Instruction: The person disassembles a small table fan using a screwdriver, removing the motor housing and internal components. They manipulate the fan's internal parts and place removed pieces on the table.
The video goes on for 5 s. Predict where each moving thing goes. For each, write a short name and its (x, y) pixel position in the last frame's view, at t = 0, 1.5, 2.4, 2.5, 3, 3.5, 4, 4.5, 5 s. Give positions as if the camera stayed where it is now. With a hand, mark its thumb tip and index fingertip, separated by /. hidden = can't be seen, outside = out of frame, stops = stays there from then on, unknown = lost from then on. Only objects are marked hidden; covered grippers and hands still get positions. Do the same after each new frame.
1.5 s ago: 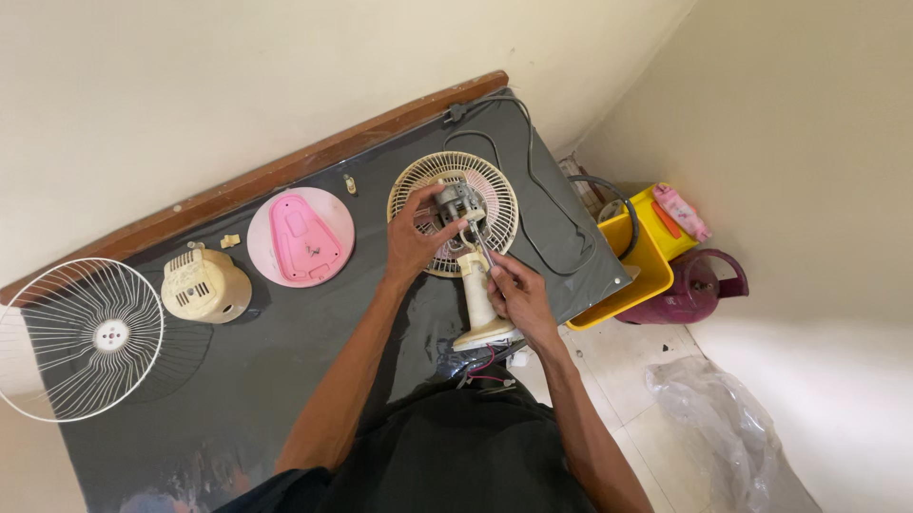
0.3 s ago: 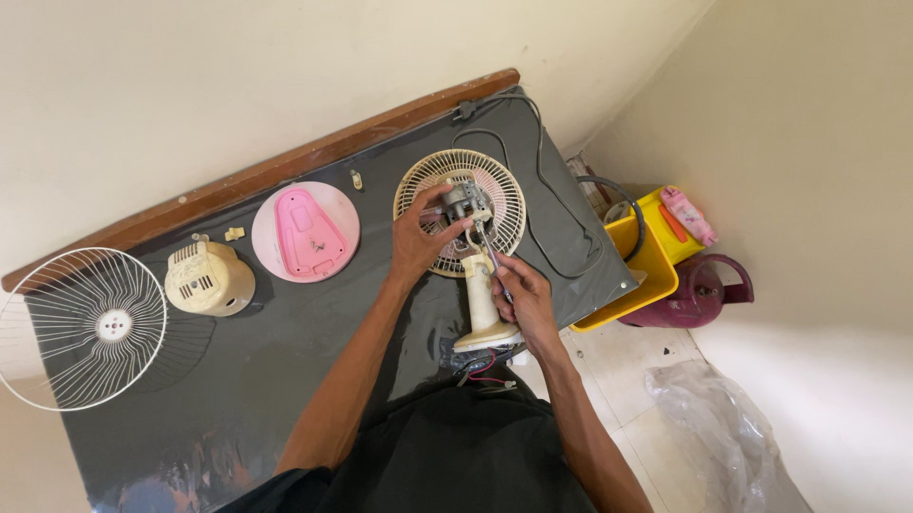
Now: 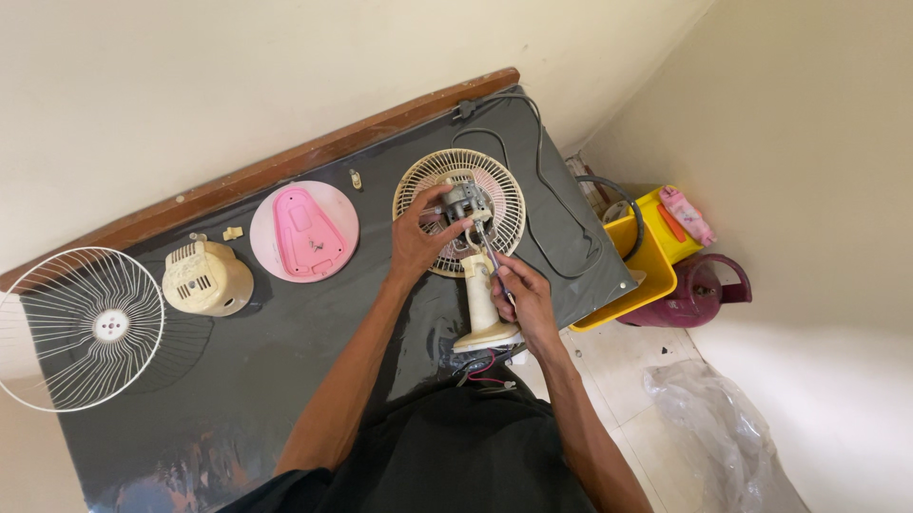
left hand: (470, 224)/(450, 185) (467, 223)/(451, 189) (469, 224)/(451, 189) (469, 224)/(451, 188) (469, 224)/(451, 190) (469, 227)/(452, 190) (469, 225)/(453, 189) (468, 226)/(452, 189) (473, 229)/(472, 208)
right hand: (504, 271)/(492, 253) (489, 258)/(476, 267) (500, 266)/(481, 268) (497, 266)/(481, 267) (503, 263)/(480, 267) (491, 268)/(483, 264) (512, 268)/(485, 251) (499, 273)/(485, 262) (500, 275)/(489, 265)

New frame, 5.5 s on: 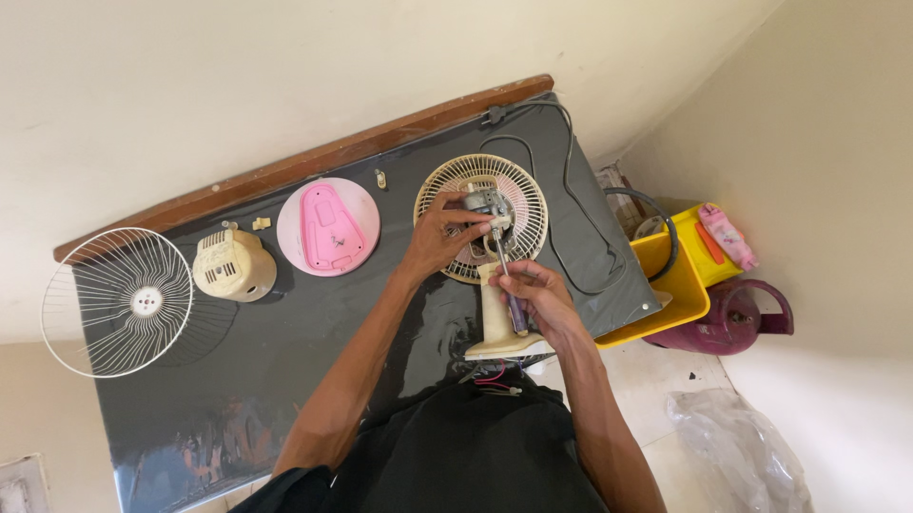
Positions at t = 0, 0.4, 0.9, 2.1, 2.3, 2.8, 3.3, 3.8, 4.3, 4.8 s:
cream table fan with pink blades: (486, 228) (485, 226) (486, 227) (478, 221) (476, 214) (470, 203) (471, 207) (477, 215) stops
left hand: (485, 231)/(486, 216) (485, 229)/(486, 213) (488, 232)/(487, 216) (478, 228)/(480, 197) (485, 229)/(488, 211) (481, 223)/(479, 211) stops
right hand: (503, 280)/(500, 270) (516, 298)/(500, 261) (506, 310)/(499, 282) (506, 291)/(494, 277) (504, 287)/(494, 273) (502, 283)/(498, 270) (513, 275)/(506, 274) (510, 273)/(497, 279) (509, 269)/(500, 281) (498, 275)/(515, 271)

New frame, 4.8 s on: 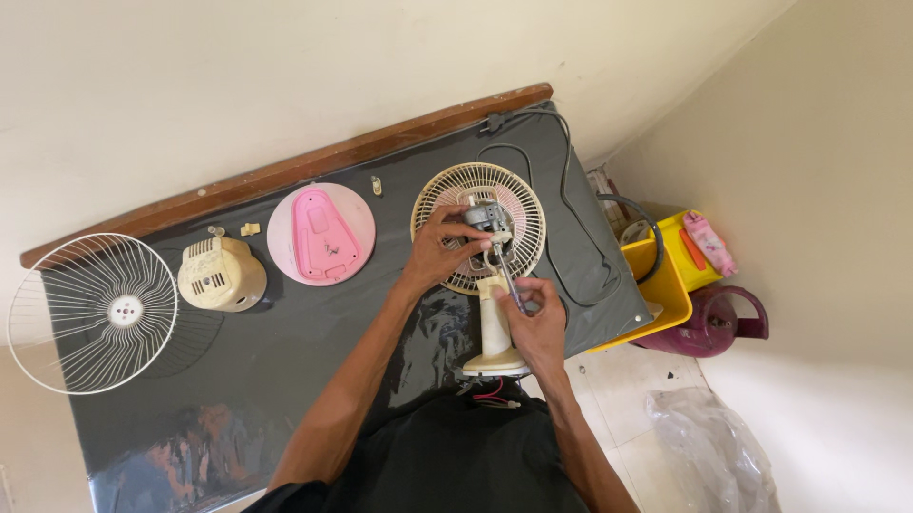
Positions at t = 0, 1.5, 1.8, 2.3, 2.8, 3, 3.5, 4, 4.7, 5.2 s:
cream table fan with pink blades: (484, 237) (488, 247) (488, 249) (488, 249) (488, 249) (488, 249) (488, 249) (486, 248) (494, 235) (512, 197)
purple-handled screwdriver: (512, 288) (519, 301) (545, 321) (533, 336) (415, 329) (415, 330) (434, 378) stops
left hand: (486, 249)/(485, 232) (488, 249)/(487, 232) (466, 264)/(464, 241) (414, 335)/(414, 320) (358, 365)/(355, 352) (351, 375)/(347, 362) (362, 352)/(357, 339) (448, 237)/(414, 217) (455, 249)/(426, 224) (463, 225)/(409, 143)
right hand: (502, 293)/(518, 289) (511, 293)/(506, 301) (532, 310)/(530, 311) (518, 333)/(513, 329) (413, 362)/(418, 315) (420, 357)/(420, 317) (419, 344)/(425, 322) (532, 240)/(543, 226) (536, 242)/(555, 211) (550, 217)/(592, 168)

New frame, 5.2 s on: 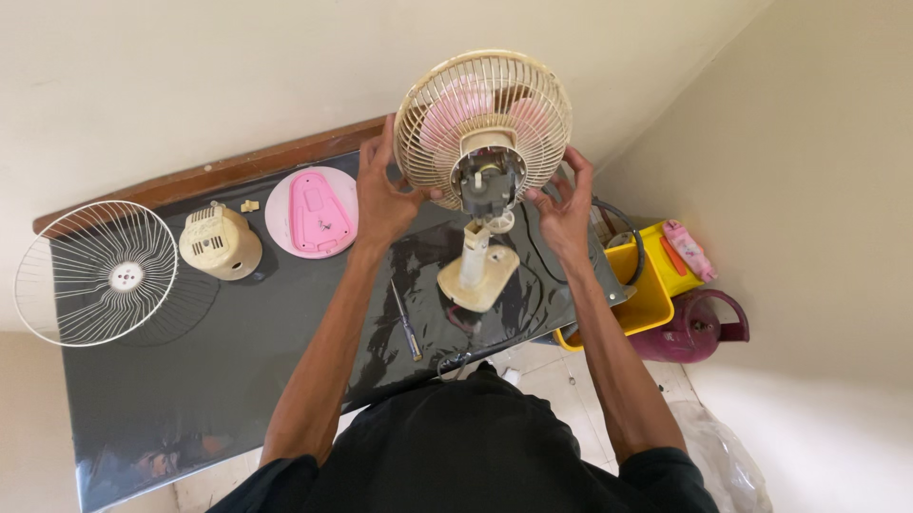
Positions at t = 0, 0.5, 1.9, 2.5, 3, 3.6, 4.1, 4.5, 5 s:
cream table fan with pink blades: (485, 164) (480, 181) (494, 187) (487, 178) (484, 190) (473, 209) (494, 190) (513, 188) (517, 207)
left hand: (442, 195)/(394, 116) (431, 196)/(396, 117) (463, 251)/(457, 231) (478, 260)/(456, 234) (474, 261)/(459, 239) (460, 268)/(454, 267) (474, 262)/(462, 240) (477, 253)/(464, 231) (464, 255)/(447, 228)
right hand: (525, 194)/(563, 148) (520, 209)/(568, 176) (522, 230)/(558, 203) (525, 220)/(549, 168) (521, 219)/(550, 168) (512, 233)/(543, 196) (529, 225)/(555, 185) (542, 223)/(559, 204) (529, 260)/(547, 242)

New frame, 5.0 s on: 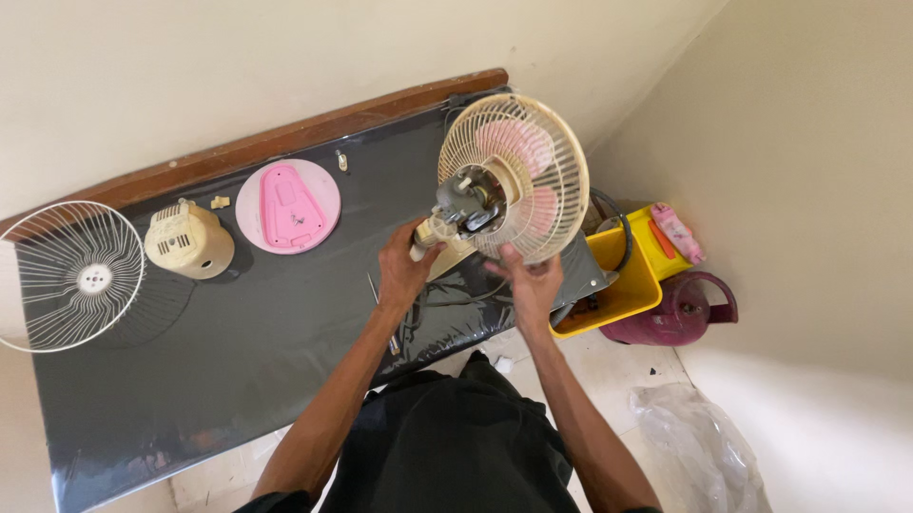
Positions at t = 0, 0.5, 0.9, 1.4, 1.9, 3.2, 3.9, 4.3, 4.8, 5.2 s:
cream table fan with pink blades: (495, 192) (502, 236) (508, 253) (496, 263) (490, 237) (474, 217) stops
purple-handled screwdriver: (381, 312) (381, 312) (381, 312) (381, 312) (381, 312) (381, 312) (397, 330) (410, 318) (517, 327) (538, 295)
left hand: (444, 244)/(425, 217) (437, 225)/(435, 194) (443, 217)/(447, 186) (448, 208)/(455, 176) (442, 182)/(445, 149) (411, 217)/(412, 201) (404, 297)/(395, 279) (416, 264)/(401, 242) (475, 233)/(465, 210) (471, 235)/(465, 213)
right hand: (509, 247)/(527, 228) (463, 313)/(462, 300) (448, 325)/(452, 310) (434, 323)/(435, 303) (440, 289)/(427, 285) (498, 263)/(531, 237) (406, 346)/(413, 318) (407, 329)/(416, 312) (511, 346)/(511, 335) (528, 308)/(524, 283)

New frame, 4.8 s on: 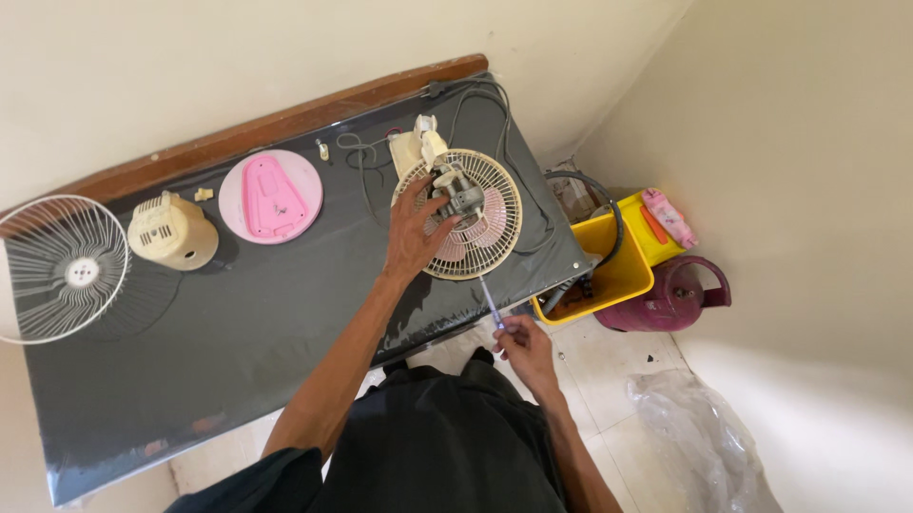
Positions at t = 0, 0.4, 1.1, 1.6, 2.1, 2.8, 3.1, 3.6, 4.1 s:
purple-handled screwdriver: (494, 311) (504, 274) (481, 257) stops
right hand: (500, 335)/(501, 323) (514, 295)/(509, 271) (489, 266)/(483, 248) (490, 265)/(485, 247) (488, 265)/(482, 247) (487, 259)/(469, 250) (493, 266)/(479, 255) (490, 262)/(474, 253) (490, 261)/(471, 253)

